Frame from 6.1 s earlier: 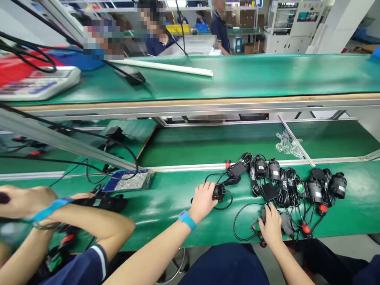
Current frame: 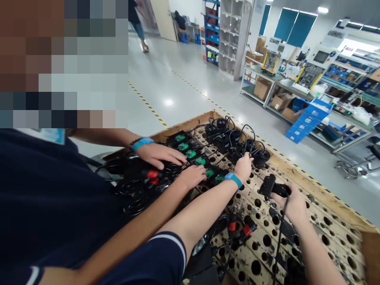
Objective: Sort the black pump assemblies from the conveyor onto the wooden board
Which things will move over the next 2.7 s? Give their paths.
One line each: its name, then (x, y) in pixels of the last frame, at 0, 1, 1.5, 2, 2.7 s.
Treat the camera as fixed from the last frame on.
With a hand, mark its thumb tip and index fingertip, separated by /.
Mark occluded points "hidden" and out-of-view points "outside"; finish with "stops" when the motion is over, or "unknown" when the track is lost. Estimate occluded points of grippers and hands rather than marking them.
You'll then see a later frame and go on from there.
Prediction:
black pump assembly with cable and adapter: (276, 190) (255, 158) (265, 265) (267, 273) (307, 280)
left hand: (252, 158)/(252, 156) (247, 161)/(246, 159) (237, 215)/(237, 211) unknown

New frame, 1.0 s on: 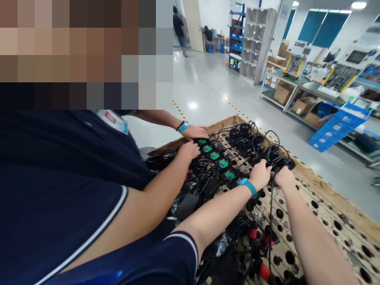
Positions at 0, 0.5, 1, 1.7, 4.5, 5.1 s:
black pump assembly with cable and adapter: (278, 164) (287, 282) outside outside outside (260, 208)
left hand: (269, 167)/(267, 164) (257, 221)/(257, 217) unknown

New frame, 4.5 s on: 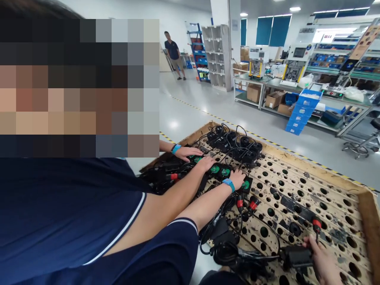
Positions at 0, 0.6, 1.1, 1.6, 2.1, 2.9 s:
black pump assembly with cable and adapter: (294, 256) (243, 187) (234, 183) (232, 184) (238, 248) (281, 263)
left hand: (244, 182)/(246, 178) (230, 194)/(239, 170) (225, 186)/(237, 174) (223, 193)/(236, 175) (229, 188)/(238, 175) (278, 280)/(266, 276)

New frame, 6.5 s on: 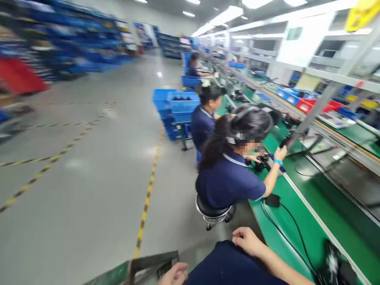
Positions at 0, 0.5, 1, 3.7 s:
black pump assembly with cable and adapter: (334, 265) (334, 265) outside (350, 267)
right hand: (233, 243)/(231, 239) (274, 258)/(275, 260) (342, 275)/outside (326, 282)/(324, 270)

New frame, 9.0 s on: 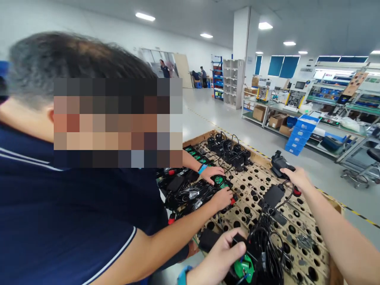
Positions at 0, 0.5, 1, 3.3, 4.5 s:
black pump assembly with cable and adapter: (280, 168) (257, 167) (252, 165) (324, 283) (274, 195)
left hand: (246, 249)/(245, 250) (241, 206)/(241, 207) (231, 192)/(223, 199) (275, 213)/(272, 204) (278, 190)/(281, 196)
right hand: (282, 169)/(285, 170) (258, 170)/(260, 164) (251, 164)/(255, 161) outside outside

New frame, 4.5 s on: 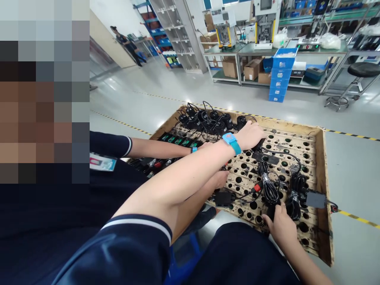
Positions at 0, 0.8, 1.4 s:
black pump assembly with cable and adapter: (258, 142) (255, 163) (287, 151)
left hand: (260, 137)/(265, 141) (259, 154)/(258, 155) (253, 197)/(256, 182)
right hand: (266, 212)/(274, 211) (253, 160)/(256, 167) (294, 150)/(292, 154)

